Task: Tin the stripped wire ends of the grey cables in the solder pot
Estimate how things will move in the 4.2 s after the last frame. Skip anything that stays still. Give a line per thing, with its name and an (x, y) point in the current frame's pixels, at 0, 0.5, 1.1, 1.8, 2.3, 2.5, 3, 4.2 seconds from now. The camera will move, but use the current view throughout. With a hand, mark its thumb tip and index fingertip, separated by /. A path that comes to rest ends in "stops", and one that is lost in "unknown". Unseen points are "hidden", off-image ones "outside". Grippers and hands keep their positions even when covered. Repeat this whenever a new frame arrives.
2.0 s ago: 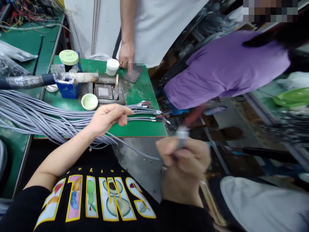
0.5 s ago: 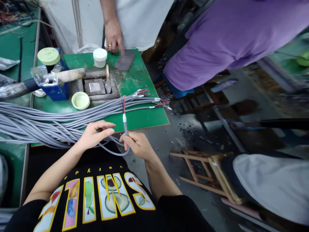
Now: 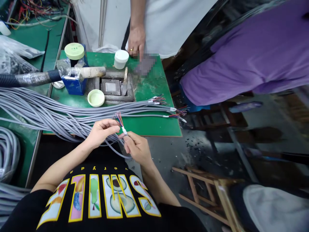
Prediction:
grey cable with stripped wire ends: (127, 140) (127, 139) (127, 138) (122, 139) (122, 138) (123, 137) (127, 148) (124, 126)
left hand: (122, 128)/(119, 128) (117, 123)/(114, 122) (114, 122)/(111, 125) (115, 120)/(111, 123) (114, 121)/(112, 123) (115, 120)/(112, 124) (120, 123)/(117, 127) (107, 123)/(109, 125)
right hand: (124, 136)/(119, 141) (122, 134)/(117, 140) (122, 134)/(116, 140) (118, 136)/(114, 141) (118, 136)/(114, 141) (119, 135)/(114, 139) (120, 124)/(114, 121) (97, 99)/(100, 102)

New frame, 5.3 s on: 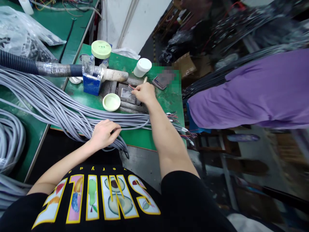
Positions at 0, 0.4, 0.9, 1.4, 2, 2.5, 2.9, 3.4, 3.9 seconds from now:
grey cable with stripped wire ends: (144, 125) (144, 124) (137, 128) (135, 128) (144, 125) (144, 126) (146, 142) (147, 150) (150, 148)
left hand: (121, 129)/(120, 131) (121, 129)/(120, 130) (120, 129)/(120, 130) (120, 129)/(119, 130) (120, 129)/(120, 130) (120, 129)/(119, 130) (123, 129)/(122, 129) (139, 130)/(137, 122) (140, 132)/(138, 130)
right hand: (132, 92)/(132, 92) (132, 92)/(132, 92) (114, 99)/(115, 102) (115, 98)/(115, 101) (133, 92)/(133, 93) (133, 92)/(133, 94) (139, 112)/(143, 120) (143, 125)/(141, 134) (149, 146)/(135, 151)

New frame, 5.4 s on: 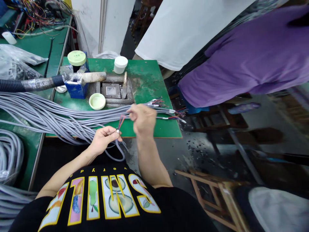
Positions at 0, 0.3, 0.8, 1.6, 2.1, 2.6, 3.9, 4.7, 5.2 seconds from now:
grey cable with stripped wire ends: (121, 151) (120, 148) (121, 146) (121, 145) (134, 103) (126, 103) (126, 91) (121, 134) (115, 148)
left hand: (120, 133)/(118, 134) (118, 133)/(116, 134) (116, 130)/(113, 132) (106, 122)/(108, 124) (83, 117)/(87, 116) (84, 117)/(87, 116) (85, 116)/(88, 116) (101, 125)/(108, 131) (106, 126)/(115, 129)
right hand: (135, 104)/(131, 114) (125, 117)/(126, 124) (119, 121)/(117, 128) (111, 136)/(103, 133) (106, 89)/(104, 93) (98, 91)/(98, 97) (118, 75)/(117, 78) (114, 131)/(104, 131) (113, 149)/(104, 150)

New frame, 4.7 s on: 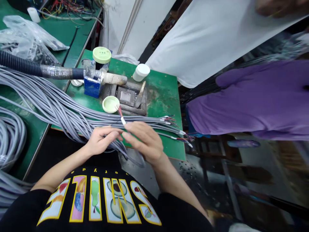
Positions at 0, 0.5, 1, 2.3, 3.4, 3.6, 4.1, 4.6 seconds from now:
grey cable with stripped wire ends: (136, 146) (125, 158) (125, 158) (125, 160) (121, 160) stops
left hand: (117, 131)/(120, 137) (123, 134)/(127, 137) (122, 134)/(127, 138) (122, 136)/(115, 142) (113, 129)/(111, 128) (112, 128)/(111, 127) stops
right hand: (128, 140)/(119, 138) (122, 158)/(112, 156) (121, 158)/(110, 157) (115, 144)/(114, 152) (111, 143)/(110, 151) stops

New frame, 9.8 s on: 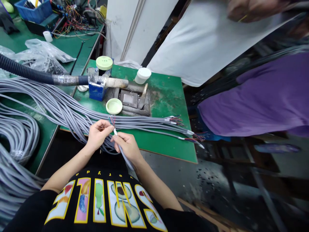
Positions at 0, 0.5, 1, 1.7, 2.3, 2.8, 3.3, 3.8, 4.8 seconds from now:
grey cable with stripped wire ends: (124, 155) (122, 155) (128, 152) (126, 152) (148, 131) (149, 131) (154, 120) (153, 120) hidden
left hand: (115, 126)/(110, 128) (113, 122)/(110, 123) (111, 126)/(110, 126) (112, 125)/(111, 128) (108, 122)/(110, 121) (107, 122)/(109, 122) (108, 121)/(110, 122) (108, 122)/(110, 122) (133, 123)/(132, 122)
right hand: (112, 135)/(112, 143) (111, 136)/(111, 143) (114, 134)/(112, 133) (113, 127)/(116, 131) (116, 106)/(119, 109) (118, 105)/(120, 108) (135, 97)/(134, 100) (134, 98)/(133, 100) (150, 168)/(146, 171)

